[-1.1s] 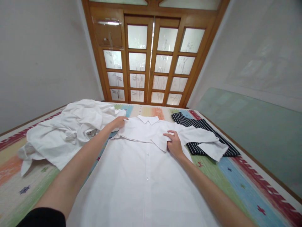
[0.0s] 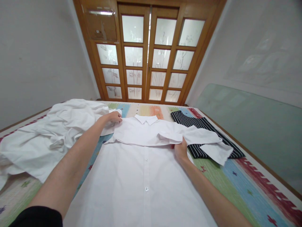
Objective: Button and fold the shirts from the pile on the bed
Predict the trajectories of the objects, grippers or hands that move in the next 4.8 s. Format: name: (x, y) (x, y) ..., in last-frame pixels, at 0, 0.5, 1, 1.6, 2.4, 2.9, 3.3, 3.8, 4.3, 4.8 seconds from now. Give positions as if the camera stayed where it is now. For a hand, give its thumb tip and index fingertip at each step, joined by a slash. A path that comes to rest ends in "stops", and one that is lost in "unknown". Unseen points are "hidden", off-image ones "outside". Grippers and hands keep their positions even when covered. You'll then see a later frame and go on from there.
left hand: (119, 121)/(120, 122) (117, 121)/(122, 117) (112, 142)/(118, 136) (109, 141)/(112, 138) (109, 137)/(111, 133) (104, 139)/(108, 134) (109, 135)/(110, 133) (121, 121)/(121, 121) (113, 119)/(114, 119) (126, 133)/(126, 130)
right hand: (175, 138)/(173, 137) (177, 143)/(176, 134) (175, 138)/(173, 138) (180, 131)/(186, 130) (181, 133)/(186, 132) (178, 130)/(182, 127) (177, 126)/(175, 122) (178, 132)/(174, 128) (174, 132)/(173, 130) (161, 133)/(160, 128)

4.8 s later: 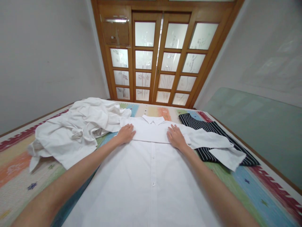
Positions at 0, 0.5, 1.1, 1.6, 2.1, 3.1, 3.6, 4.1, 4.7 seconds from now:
left hand: (135, 131)/(135, 128) (130, 133)/(128, 127) (145, 134)/(142, 128) (142, 134)/(141, 130) (142, 135)/(142, 129) (142, 135)/(142, 130) (141, 126)/(139, 125) (127, 125)/(121, 120) (123, 131)/(125, 126)
right hand: (168, 133)/(168, 129) (165, 135)/(165, 130) (187, 139)/(184, 135) (212, 142)/(214, 139) (205, 142)/(207, 139) (209, 123)/(222, 112) (169, 145)/(158, 133) (173, 142)/(168, 140) (183, 126)/(181, 128)

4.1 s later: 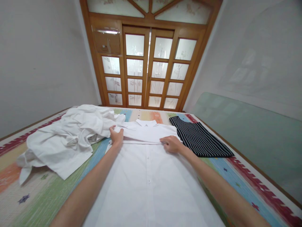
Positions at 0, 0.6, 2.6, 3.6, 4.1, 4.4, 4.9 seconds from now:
left hand: (121, 129)/(116, 126) (118, 135)/(120, 131) (134, 141)/(131, 135) stops
right hand: (165, 142)/(161, 141) (174, 128)/(172, 130) (170, 131)/(169, 128) (172, 134)/(174, 133) unknown

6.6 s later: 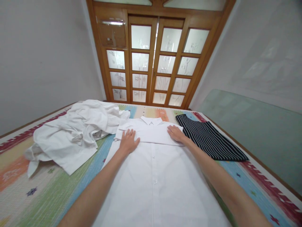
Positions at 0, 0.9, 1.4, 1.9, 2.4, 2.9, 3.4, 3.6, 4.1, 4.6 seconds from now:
left hand: (138, 138)/(135, 132) (139, 138)/(136, 132) (139, 138)/(135, 132) (138, 138)/(136, 132) (138, 138)/(134, 132) (137, 140)/(132, 132) (133, 146)/(131, 137) stops
right hand: (169, 131)/(168, 128) (175, 123)/(178, 124) (179, 126)/(177, 118) (164, 132)/(165, 127) (165, 131)/(171, 127) (166, 140)/(169, 133) (168, 139)/(175, 133) (169, 136)/(171, 132) (174, 130)/(173, 126) (175, 128)/(179, 124)

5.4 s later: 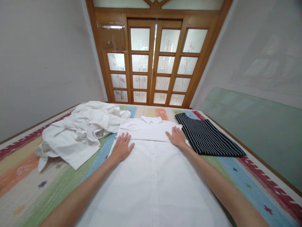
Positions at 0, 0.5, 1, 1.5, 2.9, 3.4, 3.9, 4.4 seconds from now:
white button-up shirt: (153, 163) (154, 163) (154, 163) (153, 166) (154, 173) (155, 180) (154, 175) (154, 177)
left hand: (133, 144)/(131, 136) (133, 144)/(129, 136) (132, 145)/(129, 136) (120, 152)/(118, 142) (108, 167)/(108, 166) (107, 162)/(104, 167) (110, 159)/(101, 161) (104, 180)/(102, 166)
right hand: (167, 132)/(174, 128) (167, 132)/(176, 128) (168, 139)/(169, 133) (182, 160)/(182, 149) (204, 177)/(201, 174) (210, 172)/(209, 175) (197, 167)/(199, 163) (207, 191)/(202, 170)

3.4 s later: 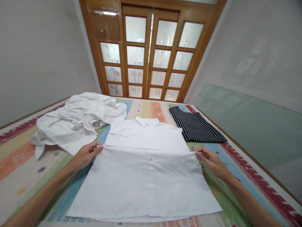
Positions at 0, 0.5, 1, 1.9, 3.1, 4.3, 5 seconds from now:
white button-up shirt: (149, 161) (149, 159) (148, 160) (148, 150) (147, 143) stops
left hand: (105, 147)/(102, 152) (108, 146)/(99, 148) (103, 163)/(99, 153) (104, 146)/(105, 141) (113, 134)/(114, 125) unknown
right hand: (196, 153)/(195, 157) (186, 151)/(188, 148) (193, 168)/(190, 154) (194, 150)/(190, 146) (183, 137)/(182, 134) (188, 155)/(189, 153) (191, 161)/(192, 155)

